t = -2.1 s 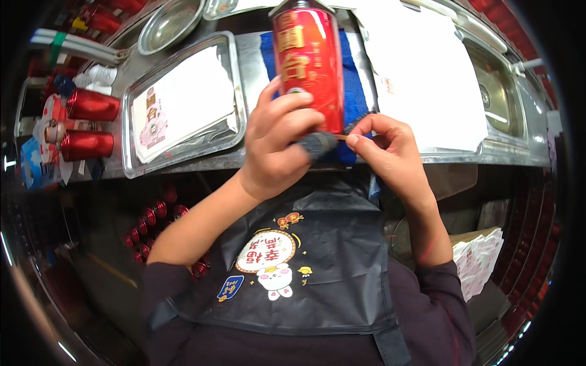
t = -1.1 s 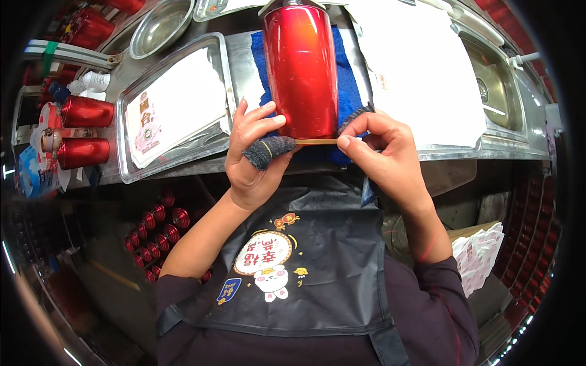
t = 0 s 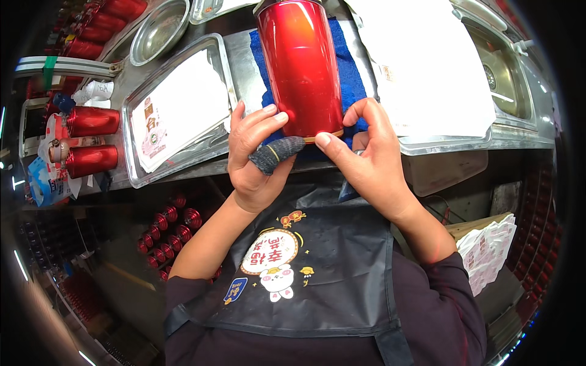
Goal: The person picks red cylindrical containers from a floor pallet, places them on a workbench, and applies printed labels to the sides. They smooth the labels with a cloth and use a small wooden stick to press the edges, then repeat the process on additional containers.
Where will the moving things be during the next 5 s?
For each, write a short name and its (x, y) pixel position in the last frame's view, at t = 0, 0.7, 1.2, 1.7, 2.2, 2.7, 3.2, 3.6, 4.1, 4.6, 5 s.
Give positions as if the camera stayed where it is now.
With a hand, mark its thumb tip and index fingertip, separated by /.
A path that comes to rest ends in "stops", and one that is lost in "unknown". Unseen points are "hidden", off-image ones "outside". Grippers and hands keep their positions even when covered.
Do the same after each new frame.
red cylindrical bottle: (300, 68) (298, 68) (294, 68) (292, 69) (290, 67) (298, 67) (300, 72) (300, 73) (305, 79) (309, 74) (310, 71)
thin gold trim strip: (310, 140) (316, 138) (317, 137) (286, 140) (297, 137) (302, 139) (313, 142) (314, 145) (317, 152) (319, 148) (320, 144)
translucent decal with gold characters: hidden hidden hidden hidden hidden hidden hidden (397, 18) (381, 3) outside (378, 34)
dark blue squeegee: (347, 190) (351, 191) (350, 189) (347, 188) hidden hidden hidden (421, 60) (405, 6) (420, 15) (479, 69)
left hand: (296, 145)/(290, 130) (293, 145)/(299, 136) (297, 146)/(298, 144) (301, 148)/(295, 151) (303, 141)/(296, 91) (306, 133)/(274, 81) (309, 139)/(279, 84) (311, 144)/(284, 89) (318, 149)/(289, 94) (329, 145)/(287, 81) (323, 141)/(278, 77)
right hand: (323, 138)/(347, 125) (323, 139)/(345, 122) (327, 133)/(340, 122) (328, 134)/(335, 123) (339, 154)/(330, 149) (339, 153)/(325, 148) (405, 113)/(400, 87) (406, 32)/(402, 16) outside outside (427, 22)/(432, 10)

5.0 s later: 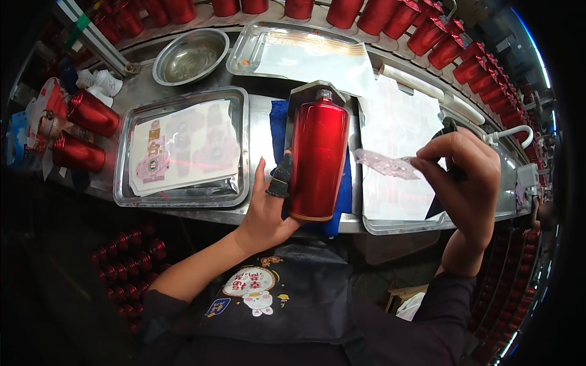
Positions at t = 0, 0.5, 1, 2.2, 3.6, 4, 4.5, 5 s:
translucent decal with gold characters: (388, 165) (319, 172) (321, 169) stops
dark blue squeegee: (441, 197) (372, 173) (356, 212) (357, 219) (359, 221) stops
left hand: (311, 214)/(297, 159) (310, 215)/(285, 146) (315, 188)/(290, 141) (305, 176)/(289, 140) (310, 170)/(295, 138) (312, 173)/(297, 140) stops
right hand: (421, 160)/(428, 157) (333, 144)/(331, 134) (333, 190)/(333, 140) (327, 195)/(329, 142) (336, 178)/(345, 126) (335, 186)/(334, 139) stops

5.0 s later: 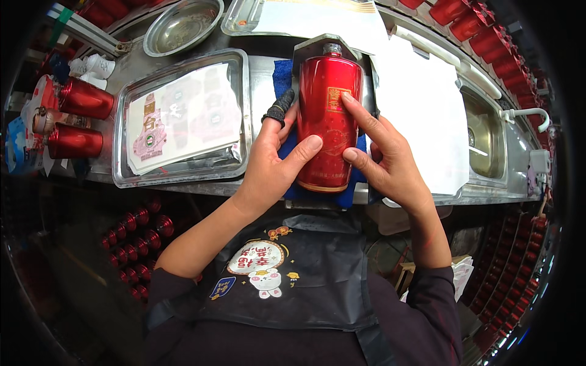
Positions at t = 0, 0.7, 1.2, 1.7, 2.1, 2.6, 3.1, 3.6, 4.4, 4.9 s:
thin gold trim strip: (322, 189) (332, 191) (334, 191) (332, 189) (323, 190) (325, 188) (319, 186) stops
translucent decal with gold characters: (332, 129) (339, 129) (342, 117) (336, 124) (334, 131) (328, 127) (320, 124) (324, 127) (340, 127) (350, 127)
dark blue squeegee: (374, 195) (361, 169) (335, 141) (363, 81) (332, 207) (338, 199) (352, 155) (368, 157) (353, 96) (346, 114)
left hand: (320, 139)/(299, 100) (335, 173)/(301, 112) (337, 174)/(304, 117) (335, 171)/(299, 108) (292, 168)/(273, 115) (312, 180)/(288, 122) (323, 192)/(293, 123) (315, 181)/(299, 122) (329, 181)/(317, 124) (324, 178)/(305, 121)
right hand: (345, 156)/(346, 98) (357, 167)/(369, 141) (348, 127)/(333, 107) (360, 79)/(358, 65) (341, 212)/(337, 211) (341, 201)/(346, 187) (365, 149)/(370, 146) (370, 144)/(378, 140) (350, 104)/(352, 87) (352, 126)/(353, 124)

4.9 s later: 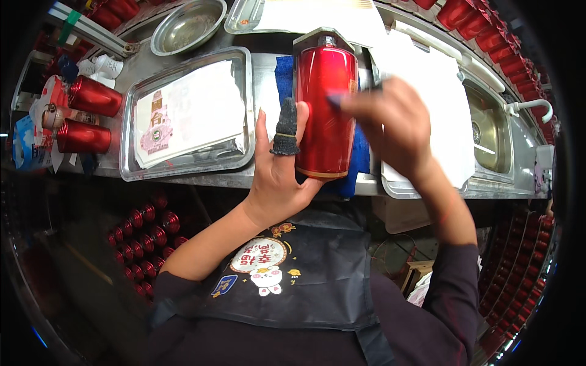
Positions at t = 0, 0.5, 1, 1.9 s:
red cylindrical bottle: (326, 110) (323, 110) (318, 112) (314, 110)
translucent decal with gold characters: (352, 117) (334, 119) (320, 118) (316, 117)
dark blue squeegee: (344, 100) (368, 47) (351, 138) (366, 132)
left hand: (327, 170)/(305, 109) (322, 172)/(293, 105) (310, 176)/(297, 120) (317, 177)/(300, 108)
right hand: (351, 112)/(351, 108) (356, 58)/(361, 50) (354, 139)/(358, 136) (354, 153)/(366, 142)

